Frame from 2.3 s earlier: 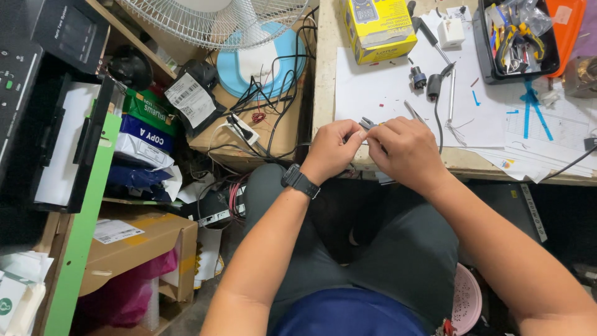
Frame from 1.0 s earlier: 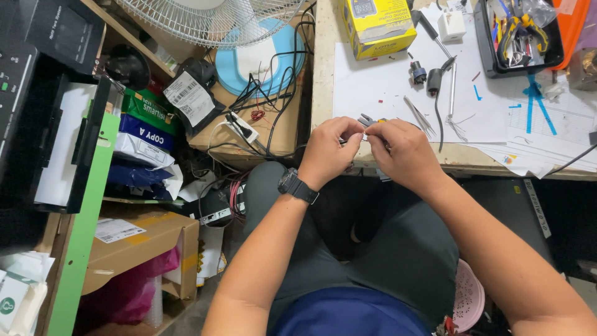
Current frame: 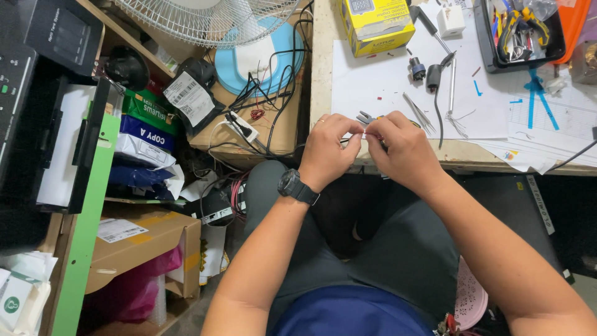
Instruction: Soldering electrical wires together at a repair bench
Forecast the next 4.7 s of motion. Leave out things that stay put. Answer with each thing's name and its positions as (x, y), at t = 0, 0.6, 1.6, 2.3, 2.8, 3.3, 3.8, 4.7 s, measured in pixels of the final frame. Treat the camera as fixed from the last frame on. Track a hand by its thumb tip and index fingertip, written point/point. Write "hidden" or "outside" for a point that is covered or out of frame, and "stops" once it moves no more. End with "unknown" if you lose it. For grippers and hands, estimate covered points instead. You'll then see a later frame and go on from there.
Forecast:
left hand: (360, 135)/(364, 132) (356, 132)/(362, 123) (361, 135)/(362, 138) (361, 135)/(357, 134) (358, 122)/(359, 134) (356, 122)/(359, 123) (361, 129)/(361, 131) (361, 129)/(358, 137)

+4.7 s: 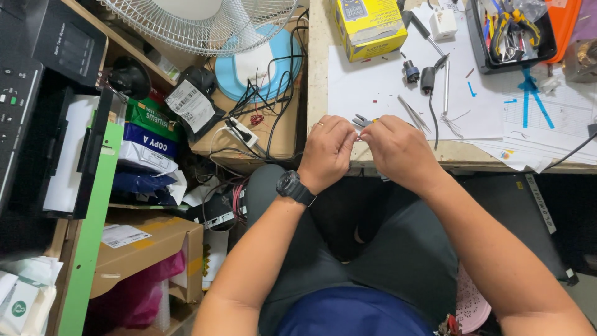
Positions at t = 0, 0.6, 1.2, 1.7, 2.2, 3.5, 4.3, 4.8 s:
left hand: (356, 132)/(353, 139) (345, 120)/(353, 134) (353, 132)/(354, 138) (356, 134)/(353, 139) (354, 132)/(350, 137) (356, 134)/(352, 138) (356, 131)/(355, 135) (357, 128)/(353, 133)

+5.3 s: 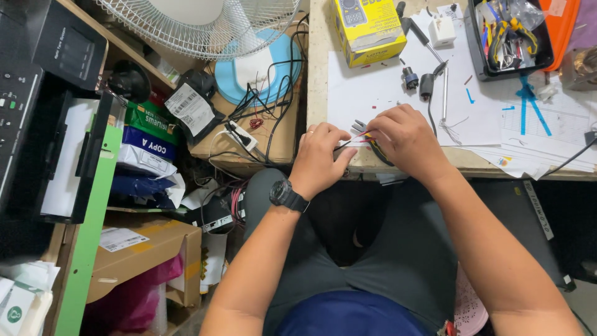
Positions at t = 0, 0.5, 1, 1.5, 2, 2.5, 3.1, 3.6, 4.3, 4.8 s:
green-handled soldering iron: hidden hidden outside outside outside outside outside (444, 161) (439, 164) (433, 167)
thin solder wire: (453, 131) (454, 130) (454, 130) (436, 170) (429, 165) (401, 146) (323, 147) (334, 138) (343, 134) (346, 138)
left hand: (354, 151)/(349, 140) (346, 160)/(343, 142) (368, 155)/(364, 141) (413, 163)/(413, 147) (407, 157)/(410, 152) (386, 149)/(388, 135) (312, 138)/(315, 134) (326, 141)/(327, 140) (333, 137)/(333, 140) (332, 138)/(335, 143)
right hand: (369, 130)/(369, 128) (383, 131)/(372, 126) (460, 138)/(466, 136) (446, 158)/(450, 162) (437, 160)/(441, 156) outside outside (445, 163)/(453, 156) (438, 165)/(447, 162) (431, 173)/(441, 163)

